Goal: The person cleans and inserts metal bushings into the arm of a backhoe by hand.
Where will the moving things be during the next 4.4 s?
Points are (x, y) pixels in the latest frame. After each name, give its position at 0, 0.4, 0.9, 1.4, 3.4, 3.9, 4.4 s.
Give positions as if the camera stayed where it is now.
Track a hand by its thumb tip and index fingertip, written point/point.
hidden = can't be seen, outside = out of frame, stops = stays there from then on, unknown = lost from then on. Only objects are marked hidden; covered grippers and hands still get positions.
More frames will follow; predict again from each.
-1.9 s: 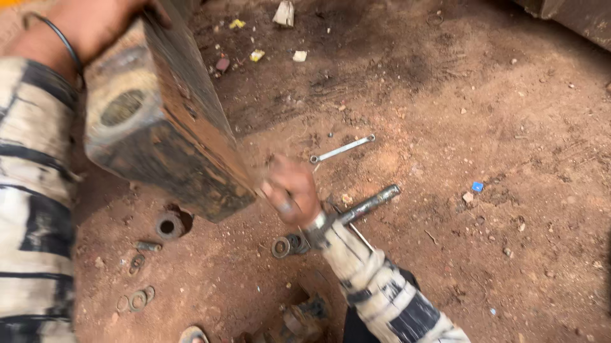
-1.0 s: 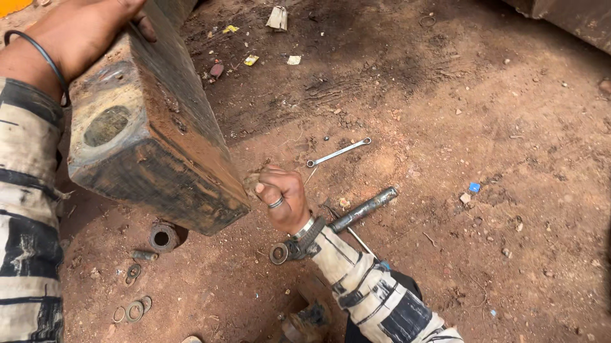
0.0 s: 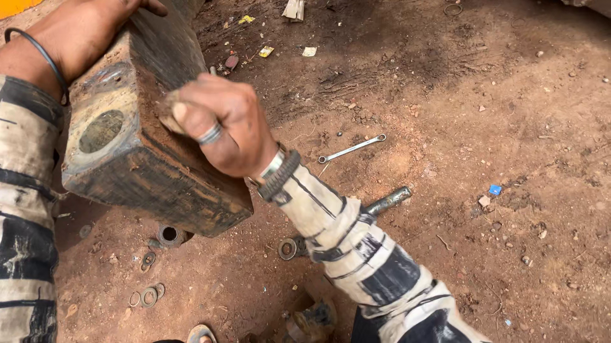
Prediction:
rusty metal washer: (173, 111) (182, 115) (177, 108) (183, 100) (232, 167) (180, 136) (145, 96)
right hand: (210, 123)/(193, 124) (213, 121)/(201, 130) (202, 109)/(186, 111) (205, 96)/(182, 98) (241, 163)/(221, 166) (213, 142)/(196, 140) (171, 94)/(183, 130)

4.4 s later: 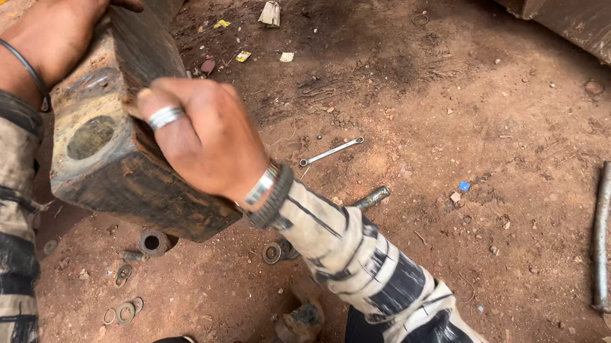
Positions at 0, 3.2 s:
rusty metal washer: (135, 106) (227, 187)
right hand: (161, 104)/(171, 138) (221, 173)/(242, 206)

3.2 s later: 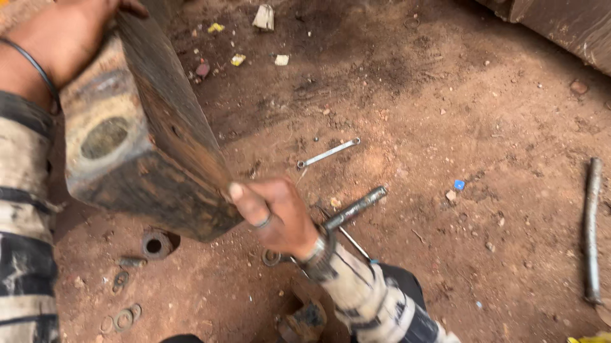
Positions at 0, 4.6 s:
right hand: (224, 177)/(244, 209) (117, 201)/(162, 207)

